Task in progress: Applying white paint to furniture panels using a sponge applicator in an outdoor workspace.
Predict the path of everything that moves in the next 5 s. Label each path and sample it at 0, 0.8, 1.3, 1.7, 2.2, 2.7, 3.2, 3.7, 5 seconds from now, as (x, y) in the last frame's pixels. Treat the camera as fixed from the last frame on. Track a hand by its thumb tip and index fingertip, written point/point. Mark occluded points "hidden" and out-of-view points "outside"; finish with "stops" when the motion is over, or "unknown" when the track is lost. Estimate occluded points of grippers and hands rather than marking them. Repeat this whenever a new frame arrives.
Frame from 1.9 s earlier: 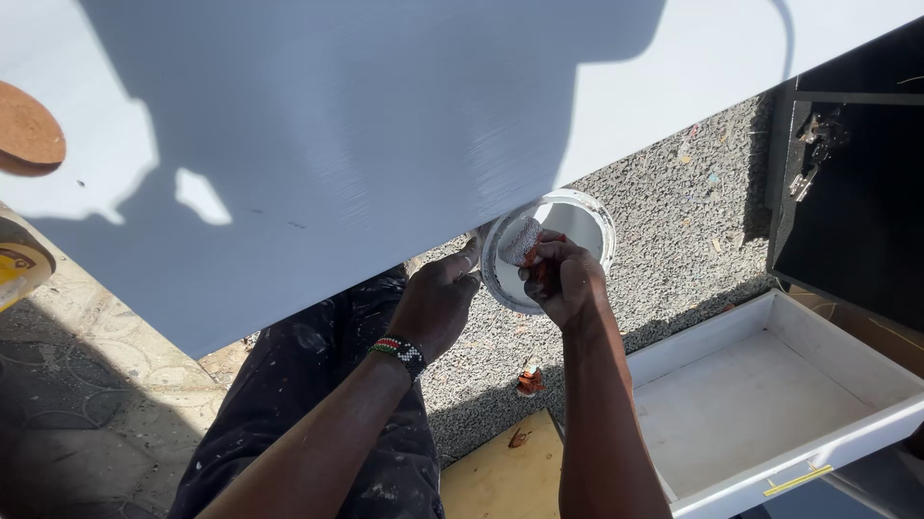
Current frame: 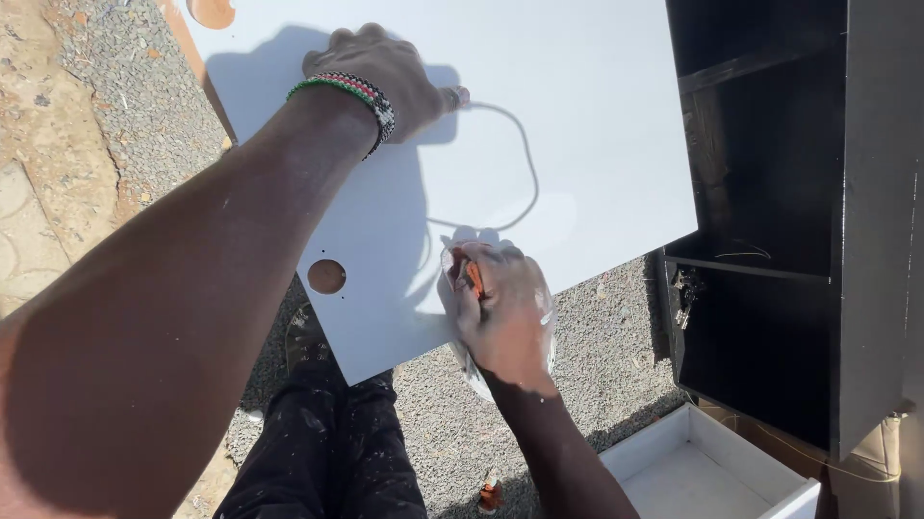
orange cloth-wrapped sponge applicator with white paint: (465, 272) (692, 193) (613, 199) (326, 311) (529, 198) (480, 399) (500, 342) (496, 342) (594, 248)
left hand: (485, 80)/(413, 62) (490, 96)/(407, 71) (494, 87)/(407, 60) (507, 90)/(414, 88) (504, 81)/(413, 69) (471, 245)/(416, 279) (470, 413)/(456, 399) (473, 399)/(451, 385) (425, 169)/(436, 172)
right hand: (495, 233)/(491, 223) (699, 185)/(694, 179) (622, 194)/(613, 185) (330, 339)/(323, 300) (540, 196)/(536, 208) (487, 395)/(485, 380) (498, 348)/(505, 338) (496, 345)/(500, 336) (620, 248)/(591, 248)

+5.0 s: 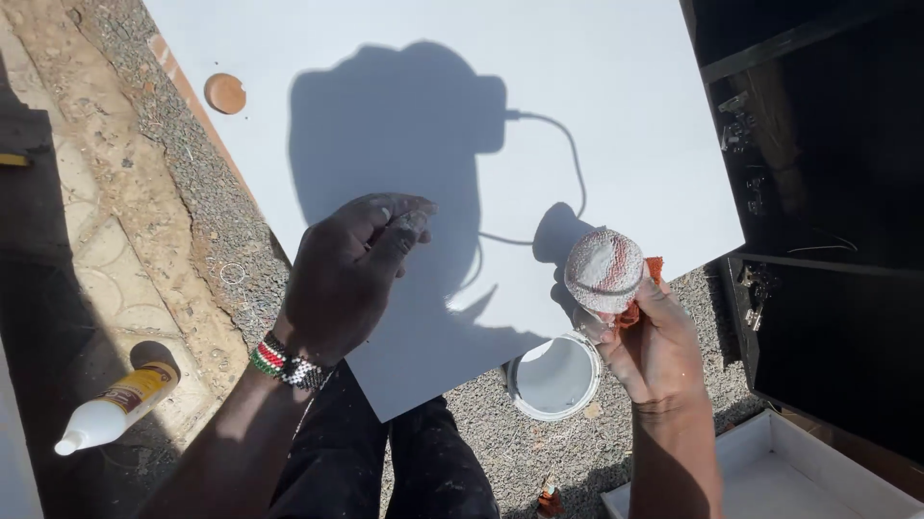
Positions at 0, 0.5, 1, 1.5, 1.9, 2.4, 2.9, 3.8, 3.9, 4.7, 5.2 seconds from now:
orange cloth-wrapped sponge applicator with white paint: (608, 274) (521, 214) (713, 131) (715, 134) (367, 276) (252, 314) (437, 184) (538, 365) (539, 359) (534, 369) (530, 379)
left hand: (413, 219)/(431, 215) (429, 88)/(398, 82) (454, 83)/(395, 75) (452, 88)/(397, 81) (467, 84)/(405, 79) (465, 69)/(396, 77) (458, 42)/(405, 67) (501, 427)/(495, 415) (505, 422)/(495, 410) (505, 401)/(496, 381) (492, 408)/(489, 370)
right hand: (635, 274)/(605, 273) (528, 212)/(518, 229) (718, 121)/(701, 122) (722, 121)/(710, 115) (375, 299)/(358, 262) (237, 328)/(250, 316) (438, 188)/(440, 196) (538, 371)/(536, 360) (539, 362)/(547, 349) (541, 371)/(544, 372) (540, 380)/(541, 379)

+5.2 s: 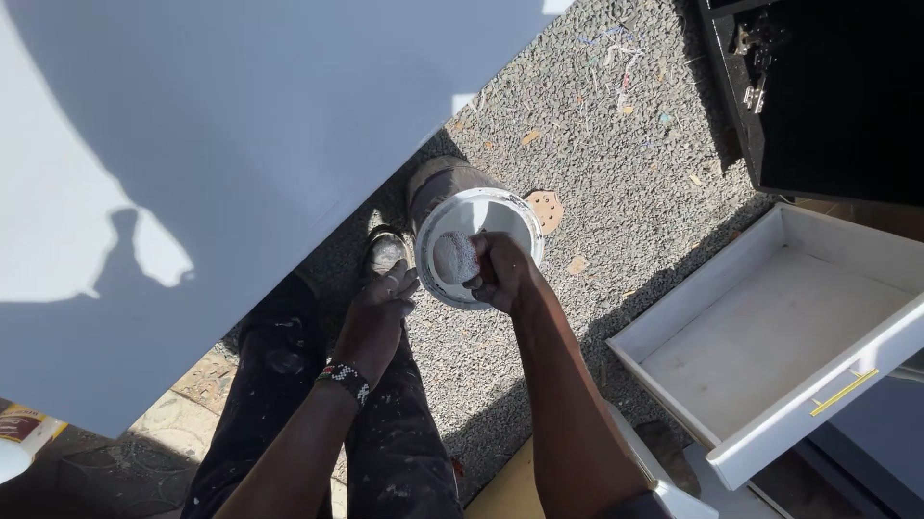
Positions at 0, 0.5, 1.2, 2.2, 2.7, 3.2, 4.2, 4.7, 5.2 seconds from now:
orange cloth-wrapped sponge applicator with white paint: (459, 258) (514, 262) outside hidden outside outside outside hidden outside
left hand: (416, 308)/(407, 262) (427, 362)/(448, 348) unknown
right hand: (472, 255)/(473, 253) (526, 250)/(487, 249) outside unknown

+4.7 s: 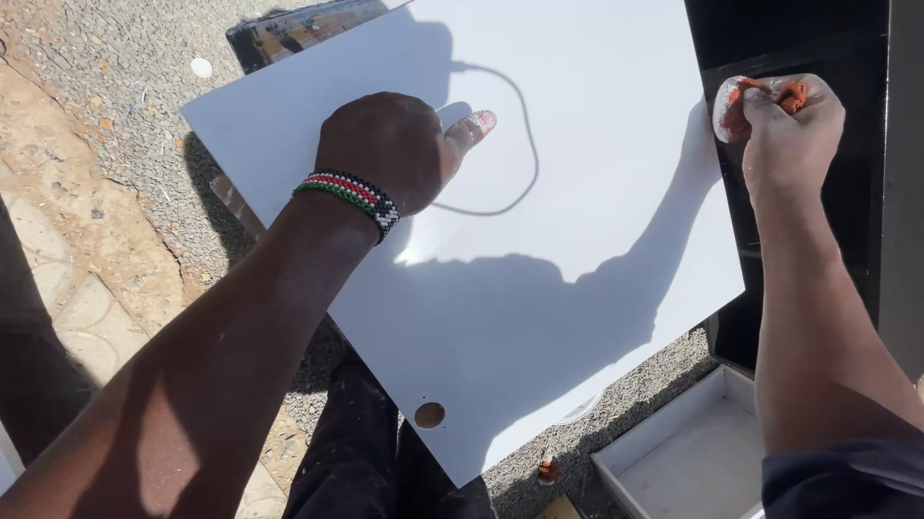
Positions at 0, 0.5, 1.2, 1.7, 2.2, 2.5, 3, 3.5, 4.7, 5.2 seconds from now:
orange cloth-wrapped sponge applicator with white paint: (745, 108) (434, 399) (551, 368) (549, 364) (536, 385) (544, 394) (596, 405) (665, 289) (697, 118) (684, 129)
left hand: (486, 121)/(412, 166) (461, 197)/(436, 250) (544, 443)/(532, 416) (539, 433)/(519, 413) (516, 422)/(508, 386) (517, 424)/(507, 381) (558, 449)/(547, 428) (526, 320)/(513, 354) (385, 67)/outside (391, 110)/(379, 30)
right hand: (726, 108)/(726, 109) (447, 401)/(441, 375) (549, 375)/(553, 362) (548, 367)/(549, 359) (546, 384)/(546, 376) (556, 389)/(560, 392) (600, 392)/(596, 404) (698, 305)/(645, 269) (709, 105)/(700, 112) (697, 114)/(685, 108)

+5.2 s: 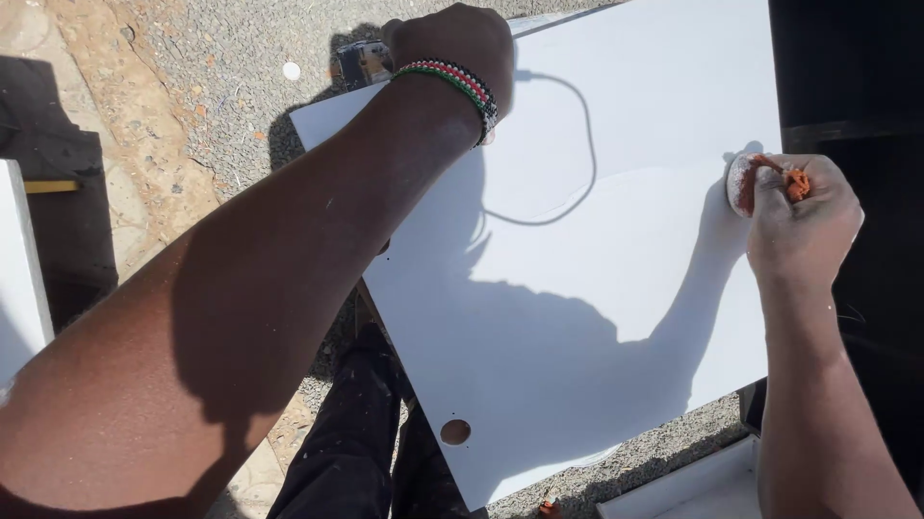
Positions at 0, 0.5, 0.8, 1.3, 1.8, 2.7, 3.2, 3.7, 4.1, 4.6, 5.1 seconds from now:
orange cloth-wrapped sponge applicator with white paint: (756, 185) (487, 266) (784, 152) (772, 133) (450, 246) (577, 416) (591, 439) (570, 401) (563, 415) (558, 427) (649, 466)
left hand: (474, 130)/(476, 58) (470, 77)/(475, 73) (476, 143)/(462, 78) (472, 151)/(451, 69) (472, 158)/(455, 76) (531, 336)/(545, 337) (569, 480)/(555, 457) (556, 465)/(536, 439) (544, 450)/(529, 430) (529, 443)/(527, 410) outside/(594, 511)
right hand: (772, 172)/(761, 165) (516, 253)/(513, 229) (794, 140)/(788, 136) (788, 122)/(777, 116) (439, 237)/(447, 212) (590, 419)/(589, 392) (591, 451)/(584, 429) (568, 405)/(573, 392) (570, 410)/(568, 413) (570, 425)/(571, 427) (668, 455)/(624, 454)

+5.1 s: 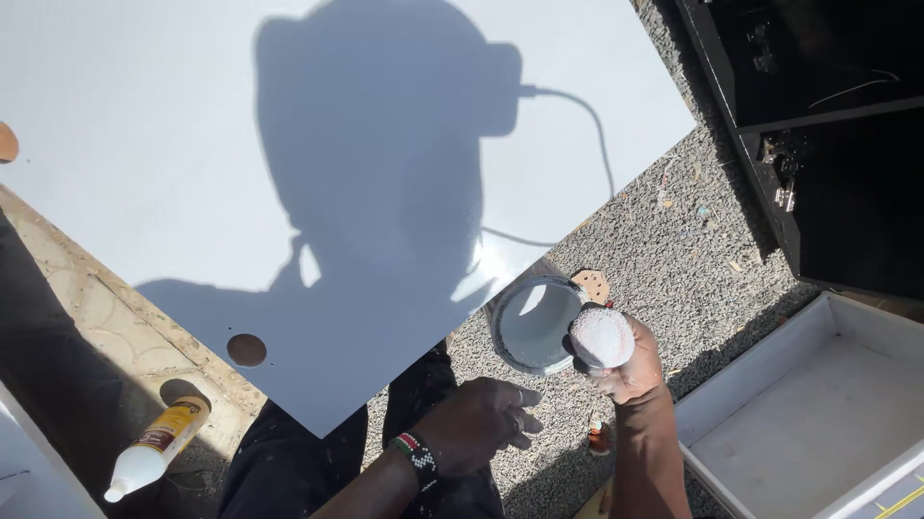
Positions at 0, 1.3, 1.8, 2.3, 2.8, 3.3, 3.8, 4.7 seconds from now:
orange cloth-wrapped sponge applicator with white paint: (602, 337) (45, 100) (31, 104) outside outside outside outside outside
left hand: (519, 412)/(538, 404) outside outside outside outside outside outside outside
right hand: (622, 318)/(571, 334) (58, 116)/(36, 91) (32, 106)/(30, 94) outside outside outside outside outside

